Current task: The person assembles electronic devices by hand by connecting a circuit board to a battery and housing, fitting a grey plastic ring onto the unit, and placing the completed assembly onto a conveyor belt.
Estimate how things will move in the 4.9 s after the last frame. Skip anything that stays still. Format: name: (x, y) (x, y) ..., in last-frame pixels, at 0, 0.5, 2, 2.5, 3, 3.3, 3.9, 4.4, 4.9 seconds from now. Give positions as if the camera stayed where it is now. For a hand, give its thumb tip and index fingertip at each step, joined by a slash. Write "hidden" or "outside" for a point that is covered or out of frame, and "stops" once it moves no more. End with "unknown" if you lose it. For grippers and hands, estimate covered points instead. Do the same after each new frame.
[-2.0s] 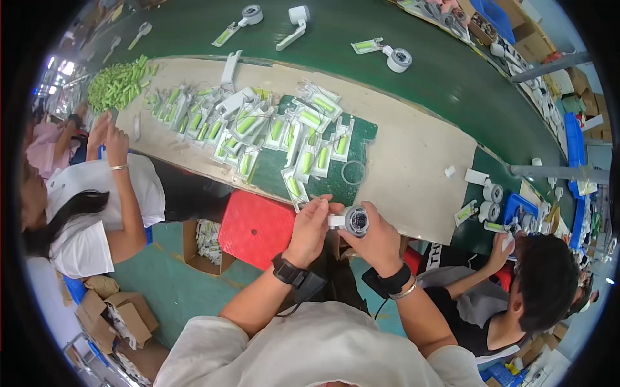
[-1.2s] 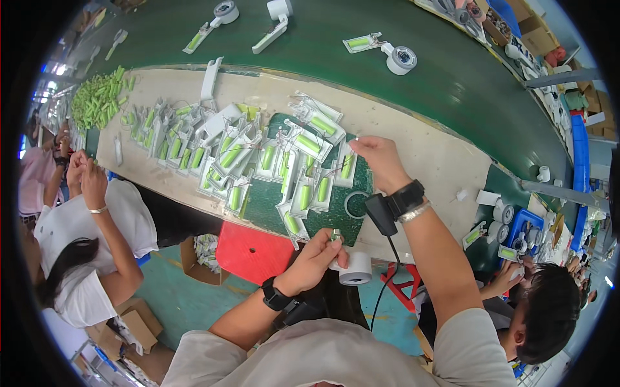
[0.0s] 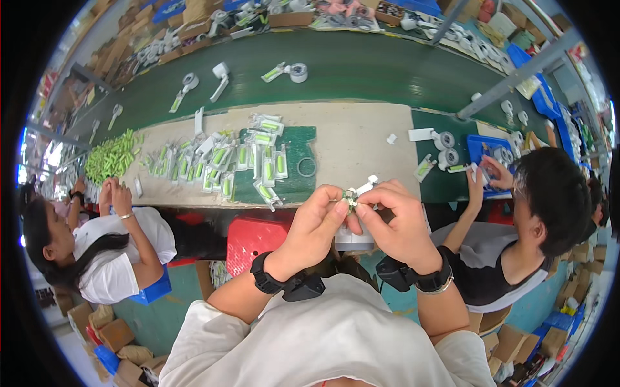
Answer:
white fan head with grey rim: (354, 237) (365, 255) (388, 244) (364, 351) outside outside (322, 306) (300, 184) (288, 162)
white handle shell with green battery: (366, 190) hidden (375, 180) (346, 263) (240, 374) (245, 363) (244, 241) (249, 132) (247, 110)
left hand: (343, 203)/(350, 203) (382, 241)/(382, 238) (321, 204)/(338, 189) (253, 333)/(246, 305) outside outside (163, 309)/(136, 273) (194, 127)/(197, 98) (221, 99)/(228, 79)
right hand: (364, 208)/(363, 208) (404, 254)/(404, 252) (370, 274)/(411, 220) (376, 358)/(397, 346) outside outside (316, 327)/(353, 333) (298, 173)/(317, 139) (292, 138)/(305, 104)

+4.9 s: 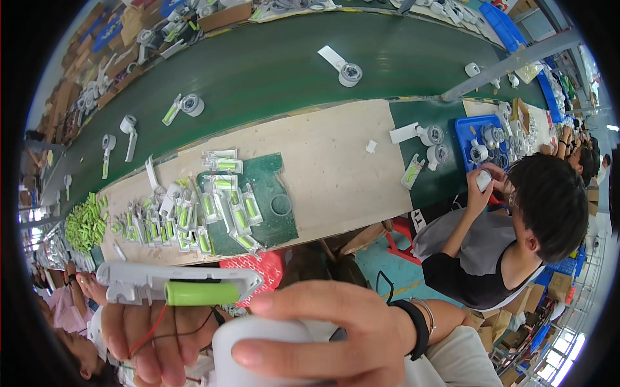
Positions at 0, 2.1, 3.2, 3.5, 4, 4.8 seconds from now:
white fan head with grey rim: (266, 353) (221, 99) stops
white handle shell with green battery: (182, 285) (202, 101) stops
white fan with attached battery handle: (436, 155) (417, 144) (377, 221) (381, 246) (385, 306) (389, 339)
grey plastic ring: (440, 153) (421, 142) (384, 220) (394, 255) (403, 321) (462, 363)
left hand: (145, 280)/(133, 248) (286, 239)/(293, 235) (339, 198)/(365, 188) (344, 221)/(379, 226) (342, 262)/(383, 273) (330, 314)/(401, 315)
right hand: (263, 362)/(264, 370) (413, 162)/(429, 157) (368, 243)/(394, 200) (363, 264)/(395, 221) (376, 330)/(399, 295) (459, 358)/(484, 310)

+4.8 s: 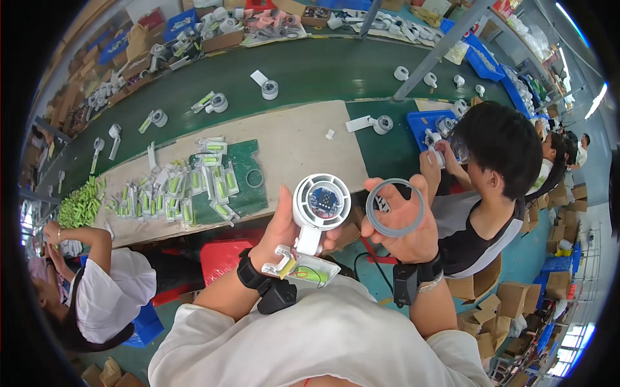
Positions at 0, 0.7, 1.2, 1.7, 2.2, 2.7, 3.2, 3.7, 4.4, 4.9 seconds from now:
white fan with attached battery handle: (321, 204) (316, 205) (319, 205) (327, 200) (327, 203) (322, 209) (341, 221) (318, 231) (297, 227) (285, 208)
grey plastic ring: (395, 208) (401, 202) (373, 212) (337, 218) (332, 213) (328, 205) (348, 225) (328, 238) (308, 236) (291, 207)
left hand: (272, 182)/(336, 199) (263, 185)/(330, 195) (268, 184)/(336, 196) (276, 185)/(338, 181) (281, 182)/(334, 171) (294, 190)/(327, 192) (346, 237)/(342, 194) (334, 261)/(321, 204) (317, 267)/(295, 206) (257, 205)/(290, 186)
right hand: (407, 236)/(404, 168) (427, 205)/(418, 172) (355, 245)/(370, 187) (321, 236)/(346, 197) (324, 230)/(338, 189) (326, 229)/(329, 181) (377, 184)/(342, 189) (343, 187)/(316, 208) (315, 187)/(293, 208) (296, 239)/(303, 173)

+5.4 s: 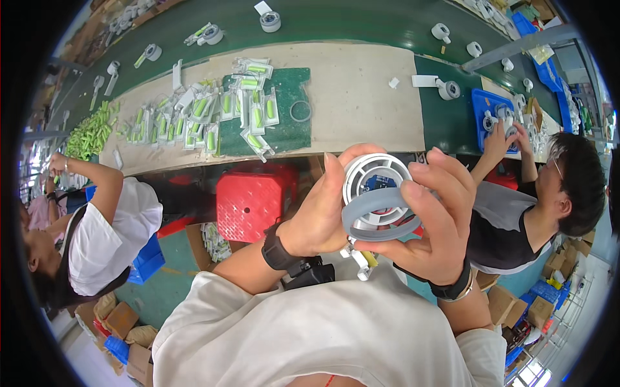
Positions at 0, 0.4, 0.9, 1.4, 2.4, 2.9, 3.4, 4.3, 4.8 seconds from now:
white fan with attached battery handle: (376, 188) (383, 206) (384, 222) (390, 239) (404, 192) (404, 196) (401, 204) (422, 258) (412, 187)
grey plastic ring: (382, 215) (392, 229) (393, 234) (403, 258) (421, 215) (410, 215) (409, 216) (436, 279) (413, 191)
left hand: (318, 149)/(385, 153) (330, 168)/(392, 167) (374, 260)/(391, 173) (390, 286)/(400, 204) (372, 161)/(406, 160) (369, 171)/(409, 160) (403, 242)/(401, 168) (420, 290)/(441, 247) (414, 206)/(401, 149)
right hand: (364, 240)/(400, 187) (370, 251)/(414, 205) (372, 260)/(408, 198) (447, 196)/(388, 184) (397, 233)/(438, 177) (395, 231)/(427, 182) (395, 251)/(425, 176) (475, 224)/(426, 204) (413, 246)/(467, 164)

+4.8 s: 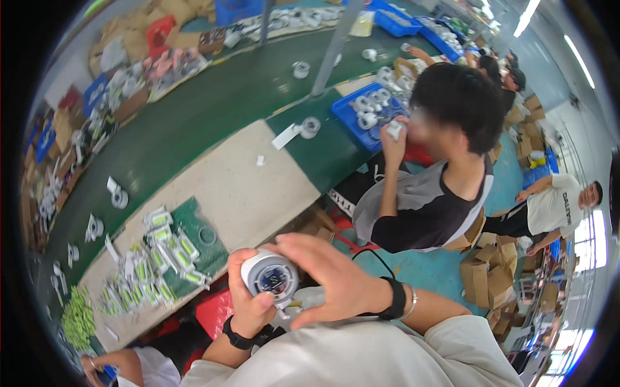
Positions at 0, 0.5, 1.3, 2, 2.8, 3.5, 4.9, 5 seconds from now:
white fan with attached battery handle: (269, 278) (258, 266) (274, 264) (264, 274) (256, 302) (233, 255) (168, 141) (166, 141)
grey plastic ring: (272, 280) (261, 265) (271, 278) (257, 289) (265, 316) (228, 254) (167, 139) (165, 139)
left hand: (268, 297)/(252, 251) (242, 270)/(245, 239) (233, 240)/(275, 231) (216, 256)/(261, 237) (297, 332)/(261, 283) (223, 257)/(242, 234) (158, 170)/(153, 159) (156, 170)/(150, 159)
right hand: (293, 318)/(283, 244) (363, 109)/(363, 111) (282, 294)/(286, 248) (275, 297)/(269, 260) (287, 263)/(254, 254) (254, 256)/(248, 215) (166, 149)/(172, 130) (170, 151)/(174, 134)

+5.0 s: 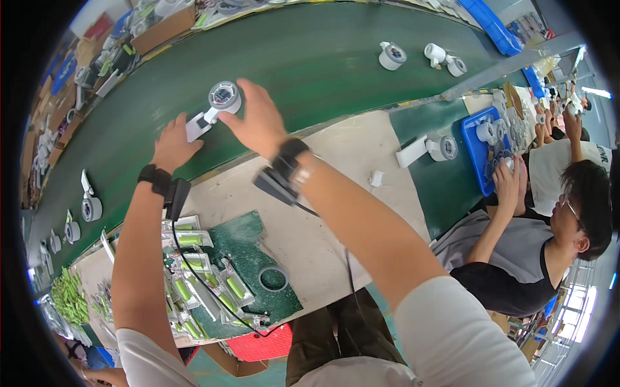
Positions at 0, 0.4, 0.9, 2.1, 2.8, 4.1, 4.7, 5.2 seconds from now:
white fan with attached battery handle: (224, 98) (200, 115) stops
grey plastic ring: (224, 95) (199, 111) stops
white fan with attached battery handle: (443, 148) (443, 148) (448, 157) outside outside outside outside outside
grey plastic ring: (449, 147) (449, 147) (452, 156) outside outside outside outside outside
left hand: (196, 139)/(188, 118) (238, 185)/(222, 153) (357, 334)/(353, 313) outside/(458, 369) outside outside outside outside
right hand: (230, 119)/(244, 90) (439, 153)/(461, 143) (441, 168)/(458, 140) outside unknown

